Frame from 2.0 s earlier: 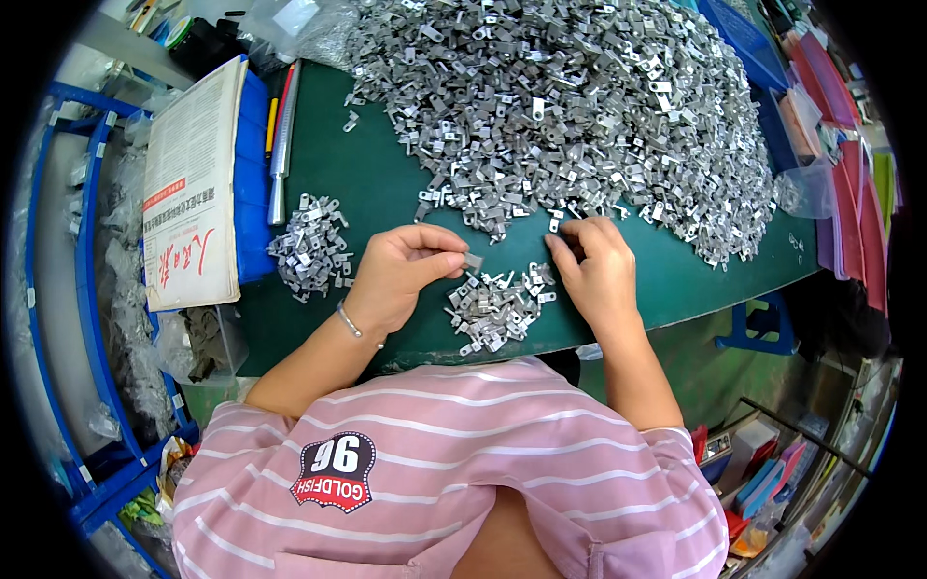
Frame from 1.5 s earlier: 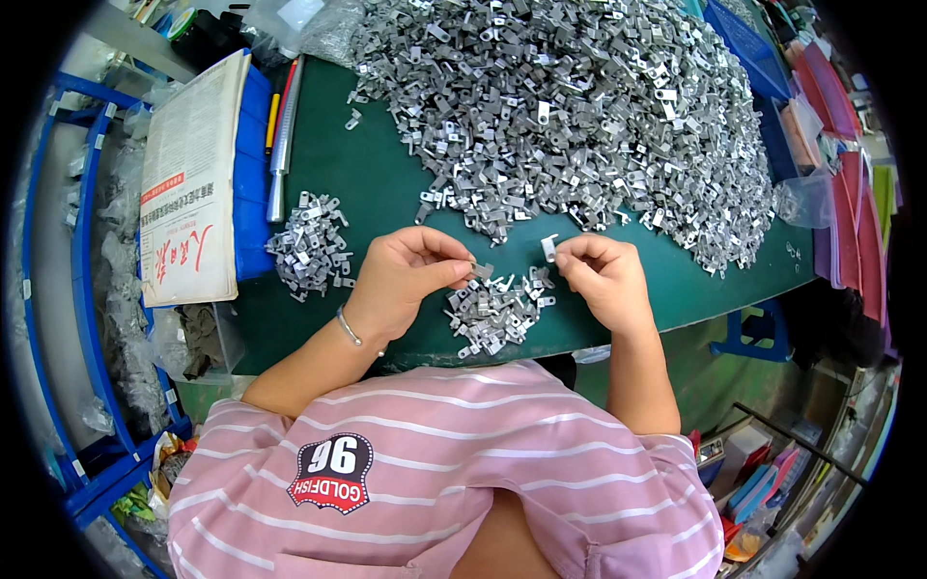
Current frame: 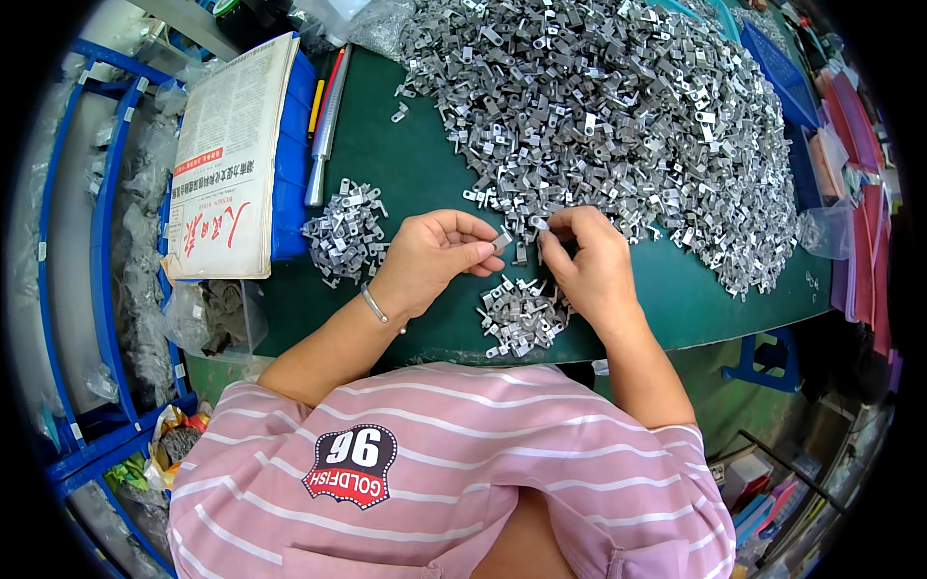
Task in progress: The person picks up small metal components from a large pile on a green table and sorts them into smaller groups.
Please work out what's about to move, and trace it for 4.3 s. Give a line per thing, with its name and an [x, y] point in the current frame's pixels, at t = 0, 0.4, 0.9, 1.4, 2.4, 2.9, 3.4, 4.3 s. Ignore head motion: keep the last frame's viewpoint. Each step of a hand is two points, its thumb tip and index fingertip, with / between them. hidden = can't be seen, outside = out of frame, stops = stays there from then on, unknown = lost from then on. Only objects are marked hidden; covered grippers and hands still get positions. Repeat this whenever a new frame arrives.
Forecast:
small metal bracket: [501, 242] [510, 251] [522, 262] hidden hidden hidden hidden hidden
small metal bracket: [540, 224] [565, 242] [535, 252] hidden hidden hidden hidden hidden
small metal bracket: hidden hidden hidden hidden [561, 255] [601, 263] hidden hidden
left hand: [488, 247]/[493, 235] [493, 254]/[497, 240] [508, 269]/[517, 257] [501, 262]/[499, 251] [502, 269]/[522, 257] [504, 273]/[506, 263] [491, 317]/[494, 310] [513, 244]/[514, 235]
right hand: [546, 233]/[555, 224] [569, 249]/[573, 237] [541, 268]/[550, 259] [515, 275]/[525, 264] [571, 263]/[572, 255] [609, 273]/[611, 272] [585, 274]/[585, 259] [574, 292]/[571, 288]

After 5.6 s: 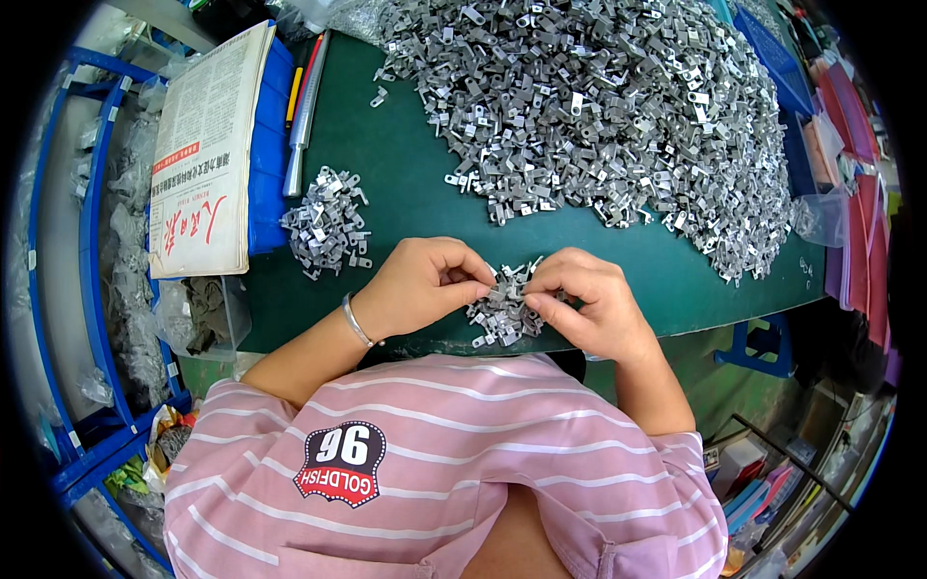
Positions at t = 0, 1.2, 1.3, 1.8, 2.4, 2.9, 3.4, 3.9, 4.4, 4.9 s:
small metal bracket: hidden [497, 214] [497, 215] [494, 214] [494, 237] hidden hidden hidden hidden hidden
small metal bracket: hidden hidden hidden hidden hidden hidden [492, 230] [495, 232] [489, 253] hidden
small metal bracket: hidden hidden hidden hidden hidden hidden hidden [521, 213] [545, 233] hidden
left hand: [481, 289]/[488, 282] [491, 226]/[492, 203] [489, 224]/[490, 204] [482, 222]/[484, 201] [480, 241]/[489, 227] [476, 253]/[498, 244] [488, 235]/[493, 222] [475, 223]/[487, 221] [474, 247]/[485, 241] [490, 230]/[500, 212]
right hand: [536, 292]/[537, 285] [572, 253]/[566, 239] [574, 260]/[570, 253] [580, 219]/[562, 195] [568, 237]/[572, 222] [546, 234]/[549, 224] [538, 213]/[542, 205] [534, 220]/[538, 210] [560, 230]/[553, 227] [537, 226]/[534, 213]

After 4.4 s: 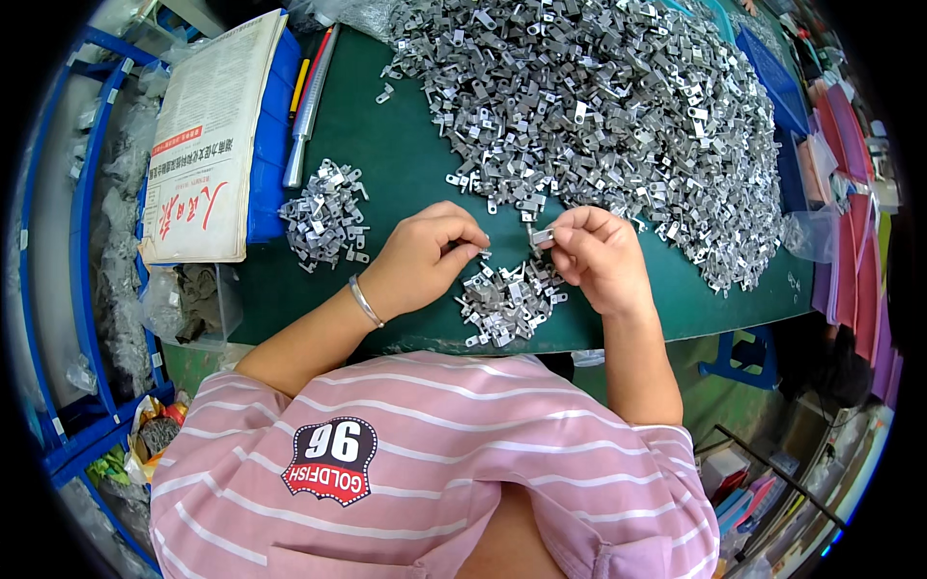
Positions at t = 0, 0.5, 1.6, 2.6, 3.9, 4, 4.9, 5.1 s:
left hand: [471, 248]/[483, 243] [487, 232]/[498, 214] [468, 227]/[467, 220] [496, 261]/[500, 243] [485, 249]/[493, 226] [485, 249]/[493, 227] [504, 217]/[502, 207] [498, 216]/[500, 205]
right hand: [557, 234]/[550, 231] [533, 230]/[532, 217] [550, 251]/[548, 236] [563, 255]/[551, 231] [540, 255]/[554, 237] [539, 256]/[554, 237] [531, 212]/[533, 197] [543, 211]/[545, 201]

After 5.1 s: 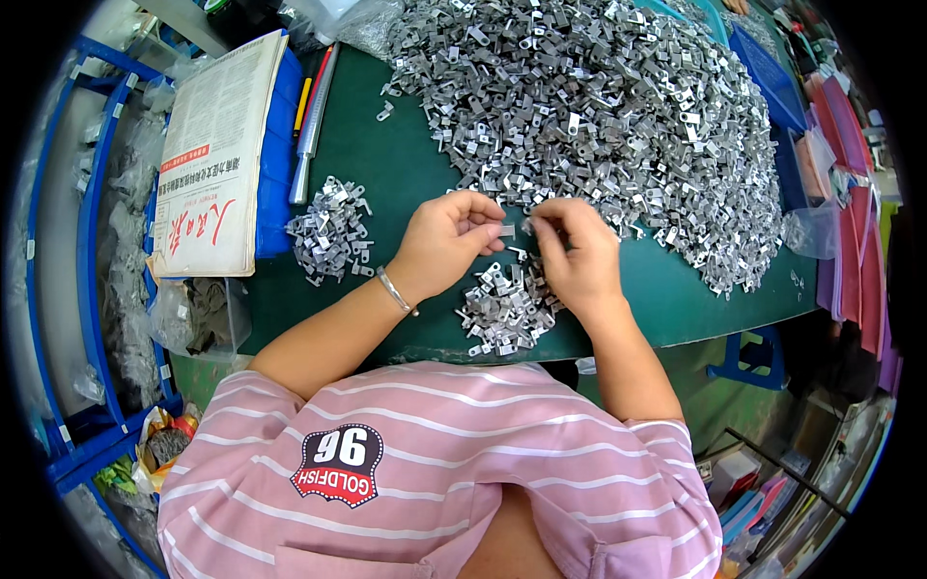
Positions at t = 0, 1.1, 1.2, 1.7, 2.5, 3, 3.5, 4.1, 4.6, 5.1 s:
left hand: [498, 228]/[499, 217] [494, 246]/[494, 234] [497, 230]/[496, 209] [488, 216]/[495, 204] [480, 241]/[480, 232] [487, 256]/[487, 234] [502, 283]/[504, 267] [390, 201]/[387, 196] [367, 204]/[363, 198] [358, 205]/[363, 194]
right hand: [542, 222]/[543, 212] [552, 231]/[553, 219] [544, 227]/[548, 216] [548, 256]/[554, 245] [560, 229]/[561, 223] [535, 236]/[534, 217] [550, 255]/[549, 241] [512, 223]/[519, 222] [525, 221]/[528, 220] [531, 231]/[519, 211]

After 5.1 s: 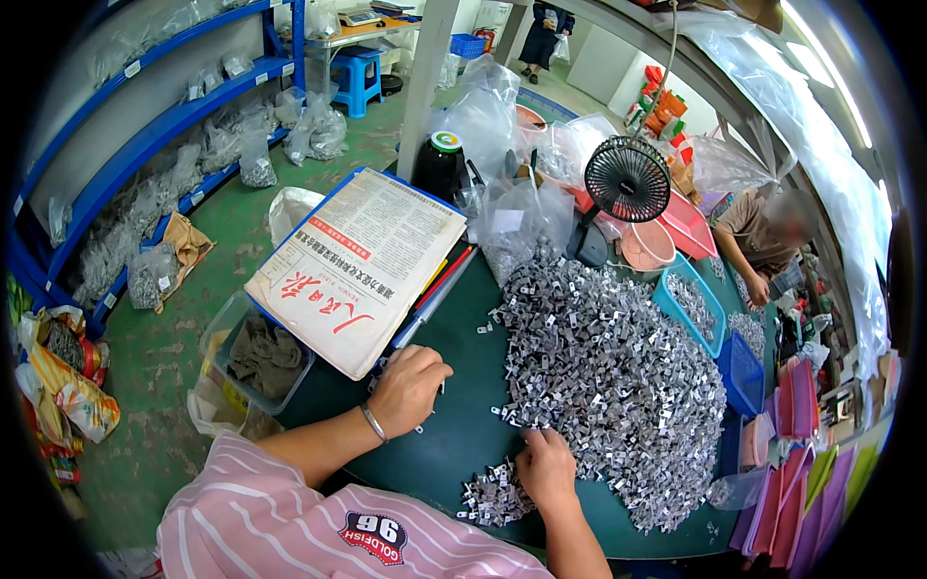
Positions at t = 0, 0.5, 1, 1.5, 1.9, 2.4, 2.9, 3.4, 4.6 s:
small metal bracket: hidden [532, 441] [523, 450] [521, 449] [531, 450] [509, 451] [504, 448] [499, 446] [494, 447]
left hand: [437, 378]/[447, 374] [434, 375]/[447, 368] [517, 459]/[526, 440] [518, 459]/[521, 441] [498, 473]/[506, 451] [504, 460]/[510, 442] [492, 454]/[497, 439] [486, 447]/[488, 440] [482, 452]/[489, 440]
right hand: [528, 450]/[528, 435] [535, 446]/[539, 439] [525, 458]/[532, 447] [522, 460]/[525, 449] [533, 454]/[534, 448] [516, 458]/[519, 454] [512, 454]/[518, 449] [510, 454]/[515, 450] [503, 456]/[508, 452]

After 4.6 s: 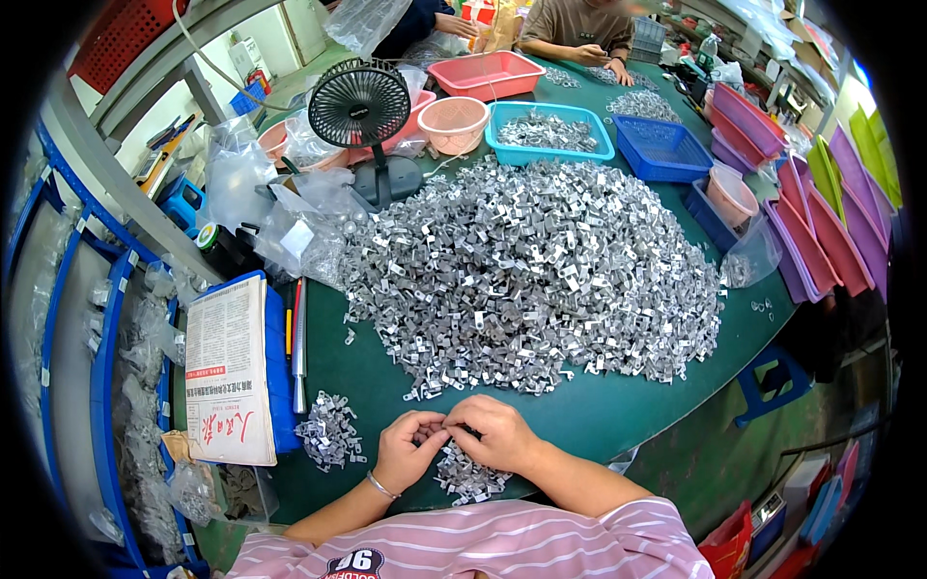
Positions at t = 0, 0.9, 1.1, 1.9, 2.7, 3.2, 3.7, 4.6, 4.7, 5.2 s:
small metal bracket: [445, 424] [446, 422] [446, 420] [443, 424] [450, 423] [449, 421] [448, 419] [450, 411] [451, 408] [458, 404]
left hand: [446, 433]/[442, 419] [445, 432]/[440, 416] [446, 433]/[439, 414] [444, 432]/[439, 417] [453, 432]/[447, 413] [453, 430]/[446, 412] [447, 428]/[439, 412] [439, 423]/[436, 405] [436, 435]/[439, 417] outside
right hand: [453, 429]/[453, 423] [454, 428]/[451, 418] [455, 426]/[452, 416] [452, 429]/[450, 423] [457, 431]/[455, 423] [457, 430]/[455, 423] [457, 424]/[454, 412] [461, 417]/[461, 411] [463, 415]/[463, 408] [471, 407]/[471, 403]

